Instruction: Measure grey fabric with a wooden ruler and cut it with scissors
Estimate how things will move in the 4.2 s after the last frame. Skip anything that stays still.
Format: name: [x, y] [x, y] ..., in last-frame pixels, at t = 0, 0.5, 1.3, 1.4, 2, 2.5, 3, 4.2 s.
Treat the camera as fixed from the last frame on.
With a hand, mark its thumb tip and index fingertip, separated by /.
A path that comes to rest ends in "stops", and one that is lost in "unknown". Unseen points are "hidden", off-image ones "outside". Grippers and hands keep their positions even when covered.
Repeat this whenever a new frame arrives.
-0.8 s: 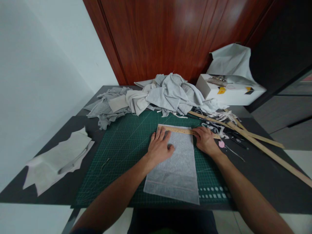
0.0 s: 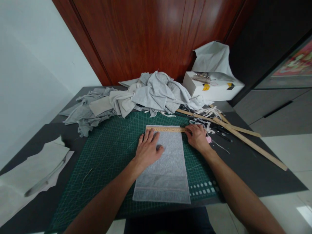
grey fabric rectangle: [163, 164] [163, 164] [163, 163] [162, 162] [157, 152] [163, 154] [156, 161] [162, 167]
short wooden ruler: [176, 129] [176, 129] [180, 125] [179, 125] [181, 124] [181, 124] [175, 131] [172, 134]
right hand: [187, 131]/[184, 129] [187, 131]/[184, 130] [190, 129]/[187, 125] [190, 128]/[187, 125] [191, 128]/[188, 125] [191, 128]/[188, 125] [185, 132]/[181, 130] [181, 134]/[178, 133]

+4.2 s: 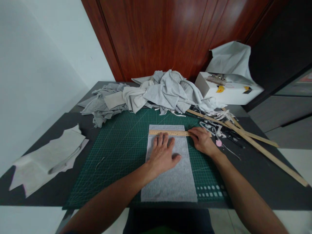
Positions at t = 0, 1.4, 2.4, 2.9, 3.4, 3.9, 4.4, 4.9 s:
grey fabric rectangle: [169, 164] [169, 163] [178, 155] stops
short wooden ruler: [180, 133] [185, 127] [179, 132] [178, 136] [179, 135] stops
left hand: [180, 156]/[173, 139] [172, 152]/[174, 139] [177, 150]/[171, 136] [170, 148]/[166, 138] stops
right hand: [190, 134]/[187, 132] [196, 130]/[192, 128] [191, 134]/[187, 132] [192, 136]/[186, 135] [192, 135]/[188, 134] [203, 134]/[200, 130] stops

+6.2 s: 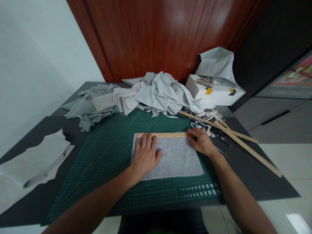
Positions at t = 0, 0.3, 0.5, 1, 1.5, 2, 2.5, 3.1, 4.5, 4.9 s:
left hand: [160, 150]/[156, 137] [160, 150]/[155, 138] [160, 151]/[155, 139] [160, 152]/[156, 139] [160, 151]/[156, 139] [160, 150]/[156, 138] [160, 151]/[156, 139] [161, 151]/[158, 138] [172, 156]/[165, 139] [171, 156]/[165, 139]
right hand: [189, 136]/[187, 134] [190, 137]/[187, 135] [190, 137]/[187, 135] [191, 137]/[187, 135] [191, 136]/[187, 135] [192, 136]/[190, 136] [192, 136]/[190, 136] [192, 136]/[190, 136] [189, 130]/[189, 129] [186, 128]/[187, 129]

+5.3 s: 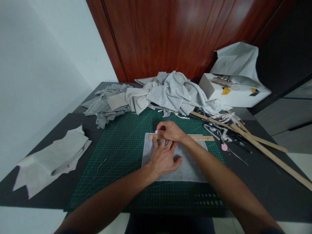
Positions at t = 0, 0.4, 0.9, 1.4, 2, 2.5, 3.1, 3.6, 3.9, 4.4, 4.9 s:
small pink tailor's chalk: [157, 131] [153, 132] [156, 133] [153, 133] [156, 134] [161, 133] [163, 133] [166, 133] [172, 133] [174, 133] [177, 133]
left hand: [183, 158]/[176, 142] [183, 158]/[177, 143] [183, 158]/[177, 140] [182, 157]/[176, 140] [180, 157]/[174, 139] [180, 157]/[174, 139] [180, 157]/[174, 139] [180, 156]/[175, 139] [180, 155]/[176, 139] [178, 152]/[177, 137] [181, 149]/[177, 140]
right hand: [158, 132]/[158, 132] [154, 133]/[153, 133] [157, 133]/[155, 134] [155, 133]/[152, 134] [160, 133]/[157, 135] [164, 133]/[161, 135] [166, 133]/[163, 135] [171, 134]/[168, 135] [174, 133]/[172, 135] [176, 133]/[174, 135] [181, 134]/[178, 135]

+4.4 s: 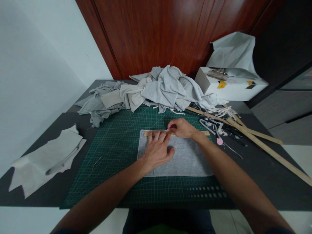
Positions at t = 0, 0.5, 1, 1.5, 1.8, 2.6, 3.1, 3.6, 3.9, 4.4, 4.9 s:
small pink tailor's chalk: [169, 129] [173, 130] [179, 129] [183, 129] [181, 129] [185, 129] [188, 129] [192, 129] [192, 129] [197, 129] [197, 129]
left hand: [173, 148]/[172, 133] [176, 145]/[172, 136] [179, 146]/[176, 135] [183, 144]/[180, 136] [184, 146]/[183, 136] [183, 147]/[185, 135] stops
right hand: [172, 130]/[169, 131] [176, 130]/[173, 131] [182, 130]/[179, 131] [185, 129]/[181, 131] [183, 130]/[181, 131] [187, 130]/[185, 131] [191, 129]/[188, 131] [195, 129]/[191, 131] [196, 129]/[192, 131] [199, 128]/[196, 131] [199, 128]/[196, 130]

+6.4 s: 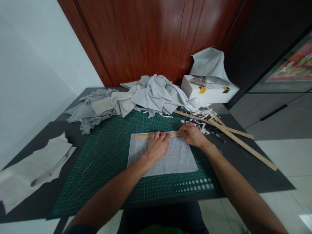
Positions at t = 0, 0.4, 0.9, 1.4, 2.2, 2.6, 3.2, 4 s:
short wooden ruler: [165, 135] [165, 135] [159, 127] [155, 122] [153, 122] stops
left hand: [167, 141]/[169, 136] [161, 138]/[163, 138] [155, 130]/[159, 129] [150, 123]/[153, 125] [179, 132]/[180, 134] [206, 133]/[207, 131] [194, 126]/[195, 120] [175, 122]/[173, 119]
right hand: [182, 131]/[179, 132] [178, 135]/[174, 135] [173, 127]/[170, 127] [171, 127]/[168, 129] [199, 129]/[195, 130] [213, 132]/[209, 130] [216, 131]/[213, 124] unknown

